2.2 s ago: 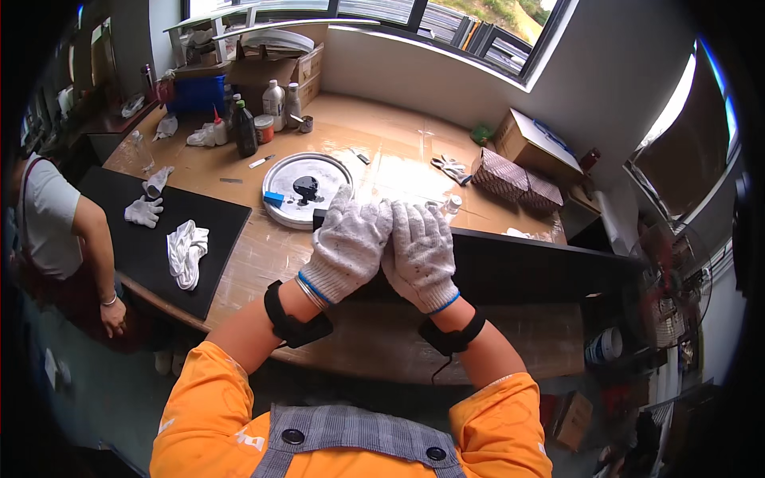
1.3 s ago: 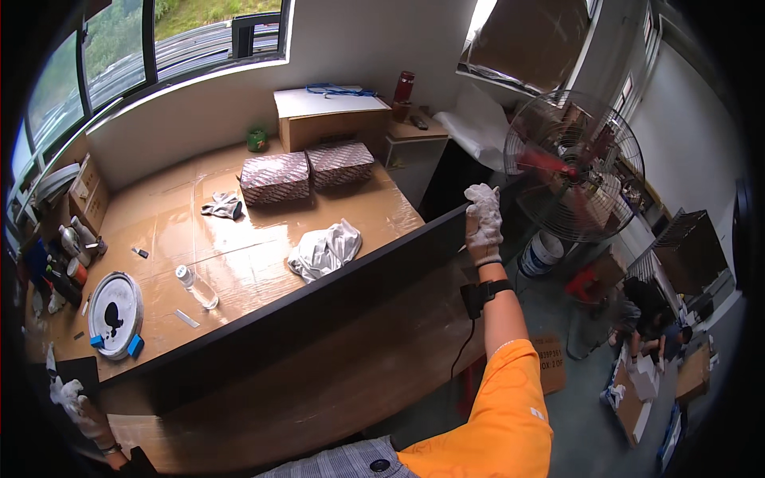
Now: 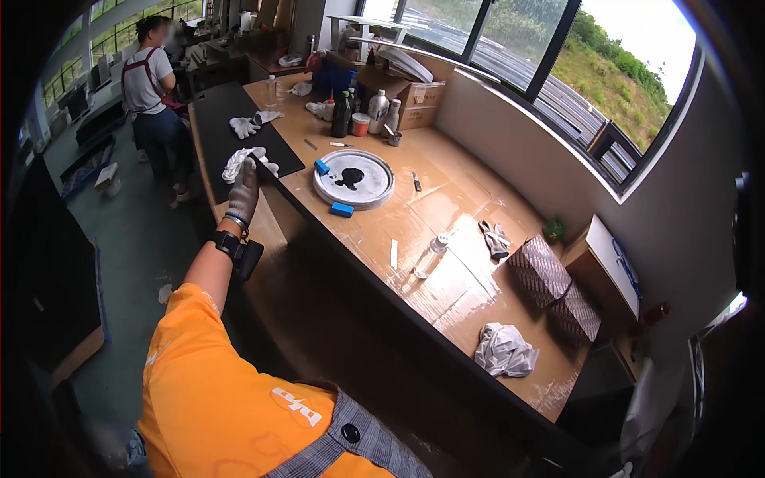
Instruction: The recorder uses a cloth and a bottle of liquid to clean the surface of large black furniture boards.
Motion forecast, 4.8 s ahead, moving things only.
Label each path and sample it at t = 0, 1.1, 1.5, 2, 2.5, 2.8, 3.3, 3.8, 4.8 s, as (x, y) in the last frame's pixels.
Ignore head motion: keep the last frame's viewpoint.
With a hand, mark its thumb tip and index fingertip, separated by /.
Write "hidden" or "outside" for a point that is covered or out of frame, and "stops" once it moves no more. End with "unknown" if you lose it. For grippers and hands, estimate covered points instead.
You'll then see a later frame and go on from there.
long black furniture board: (377, 317) (383, 379) (388, 414) (399, 425) (402, 413) (382, 386) stops
white cleaning cloth: (506, 350) (506, 350) (506, 350) (506, 350) (506, 350) (513, 365) (507, 353) (317, 321) (309, 329)
left hand: (249, 159)/(261, 153) (227, 193)/(228, 198) (271, 205)/(273, 204) (305, 222)/(303, 223) (308, 255)/(302, 233) (299, 271)/(297, 249) (293, 270)/(291, 249) (293, 273)/(292, 251) (226, 277)/(229, 284)
right hand: (623, 465)/(625, 463) outside/(459, 471) outside outside outside (530, 368)/(548, 360) (528, 359)/(523, 357) (308, 339)/(335, 319) (314, 363)/(332, 340)

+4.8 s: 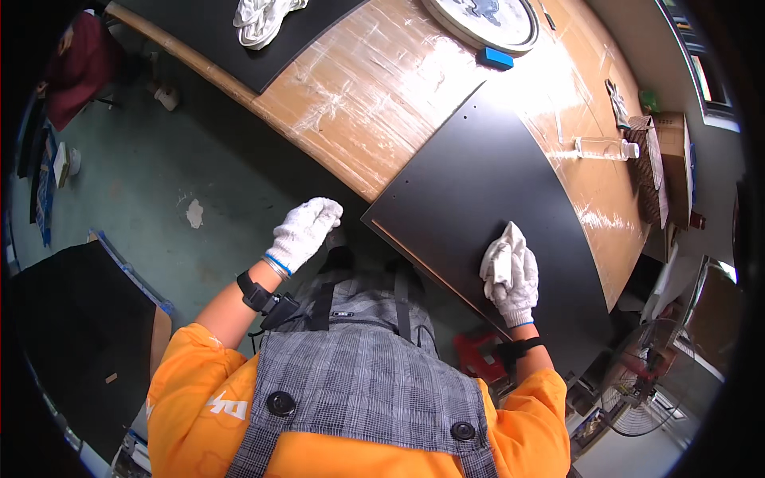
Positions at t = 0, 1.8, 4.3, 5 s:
white cleaning cloth: (504, 257) (547, 342) (444, 273) (537, 322)
clear plastic bottle with white cap: (605, 148) (605, 148) (402, 220) (390, 256)
left hand: (336, 209)/(338, 210) (359, 209)/(340, 217) (378, 238)/(404, 187) (369, 246)/(400, 229)
right hand: (495, 279)/(511, 248) (549, 321)/(545, 320) (438, 302)/(453, 274) (531, 321)/(552, 313)

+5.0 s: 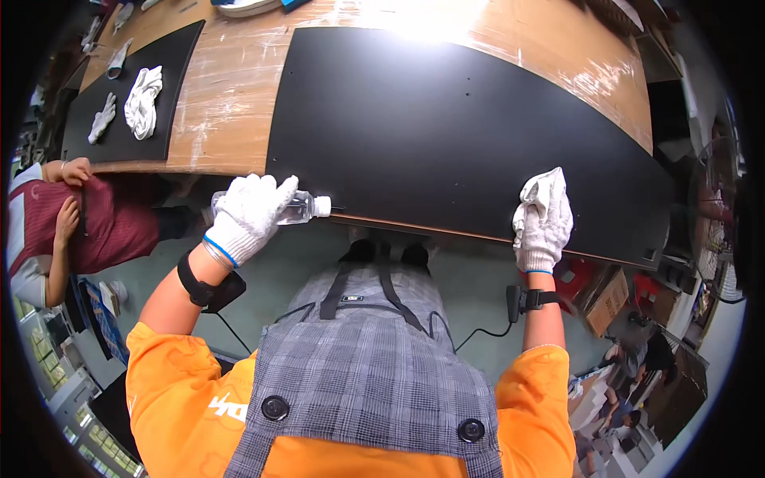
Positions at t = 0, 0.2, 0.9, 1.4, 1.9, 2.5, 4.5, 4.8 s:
white cleaning cloth: (541, 201) (555, 209) (561, 351) (574, 289) (458, 227) (452, 224) (518, 243) (320, 209)
clear plastic bottle with white cap: (277, 208) (362, 214) (520, 226) (463, 181) (369, 46) (366, 54) (372, 57) (372, 57)
left hand: (273, 211)/(289, 182) (361, 214)/(382, 186) (533, 235)/(530, 221) (426, 185)/(452, 149) (382, 59)/(348, 22) (390, 70)/(342, 28) (251, 173)/(251, 162) (299, 160)/(291, 136)
right hand: (537, 205)/(559, 181) (557, 206)/(561, 196) (581, 334)/(582, 329) (585, 276)/(581, 269) (474, 245)/(470, 222) (465, 237)/(458, 215) (519, 211)/(516, 221) (330, 217)/(331, 206)

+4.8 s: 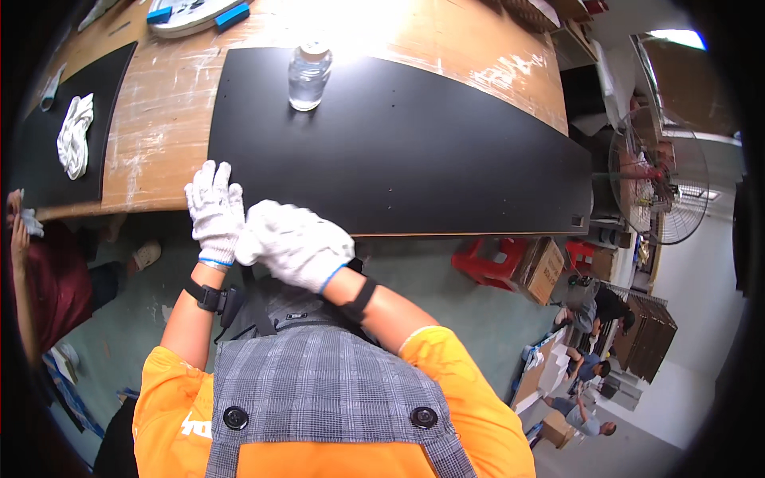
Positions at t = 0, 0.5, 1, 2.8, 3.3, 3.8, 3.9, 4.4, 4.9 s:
white cleaning cloth: (263, 234) (427, 223) (376, 236) (550, 226) (560, 226) (567, 233) (582, 238) (572, 236) (566, 238)
left hand: (233, 188)/(222, 164) (231, 188)/(225, 167) (233, 190)/(225, 169) (246, 199)/(247, 170) (445, 170)/(456, 149) (442, 176)/(452, 154) unknown
right hand: (274, 240)/(274, 229) (418, 229)/(420, 217) (384, 254)/(377, 229) (549, 216)/(548, 215) (559, 220)/(562, 219) (573, 226)/(577, 230) (579, 228)/(583, 231) (575, 227)/(573, 227) (570, 229)/(570, 227)

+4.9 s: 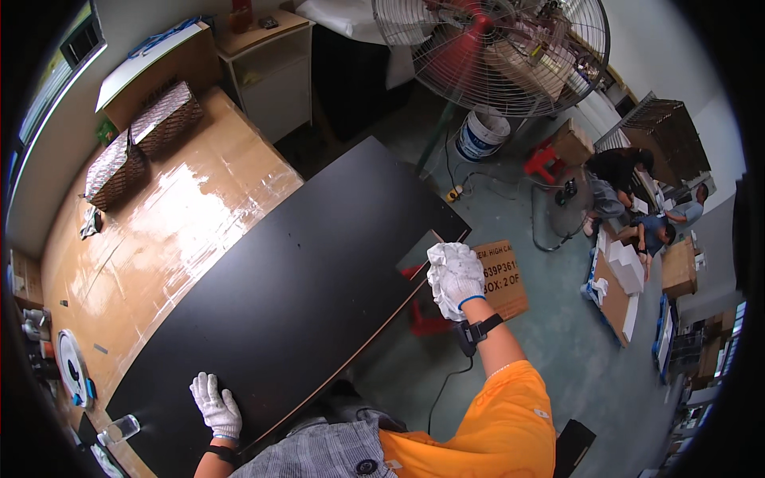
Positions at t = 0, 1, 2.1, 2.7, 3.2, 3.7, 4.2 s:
white cleaning cloth: (448, 270) (294, 346) (379, 156) (485, 226) (309, 298) (207, 352) (199, 358)
clear plastic bottle with white cap: (119, 430) (119, 430) (119, 430) (119, 430) (119, 430) (114, 419) (95, 329)
left hand: (223, 395)/(211, 376) (231, 386)/(216, 370) (228, 403)/(214, 383) (222, 395)/(208, 378) (200, 439)/(182, 436) (130, 404)/(112, 406) (113, 319)/(99, 315)
right hand: (442, 257)/(445, 248) (294, 345)/(297, 332) (364, 145)/(365, 141) (483, 192)/(473, 198) (303, 305)/(292, 261) (211, 367)/(192, 334) (206, 374)/(184, 343)

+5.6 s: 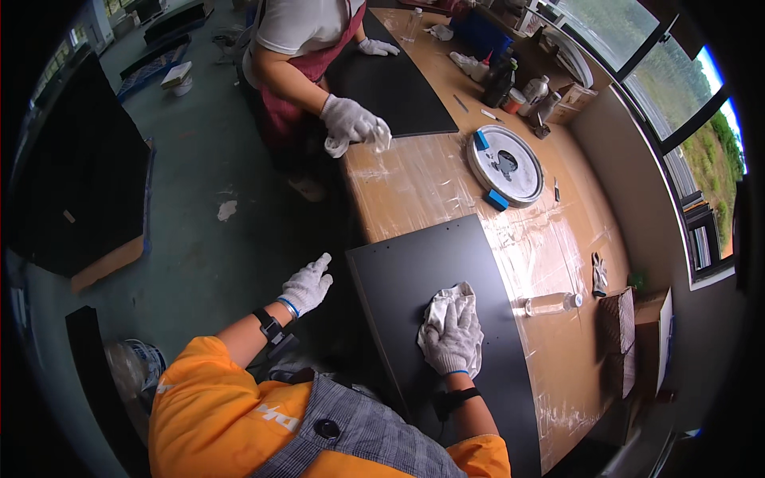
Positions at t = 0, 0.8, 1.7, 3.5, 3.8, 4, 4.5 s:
long black furniture board: (478, 394) (478, 394) (478, 394) (478, 394) (465, 390) (464, 391) (430, 419)
white cleaning cloth: (451, 323) (368, 262) (428, 463) (568, 385) stops
left hand: (328, 278)/(324, 257) (315, 301)/(311, 283) (345, 265)/(331, 245) (340, 264)/(329, 240) (374, 237)/(356, 237) (369, 236)/(350, 241) (307, 309)/(279, 290)
right hand: (431, 331)/(455, 304) (350, 270)/(352, 247) (421, 472)/(431, 457) (535, 442)/(522, 437) outside outside outside

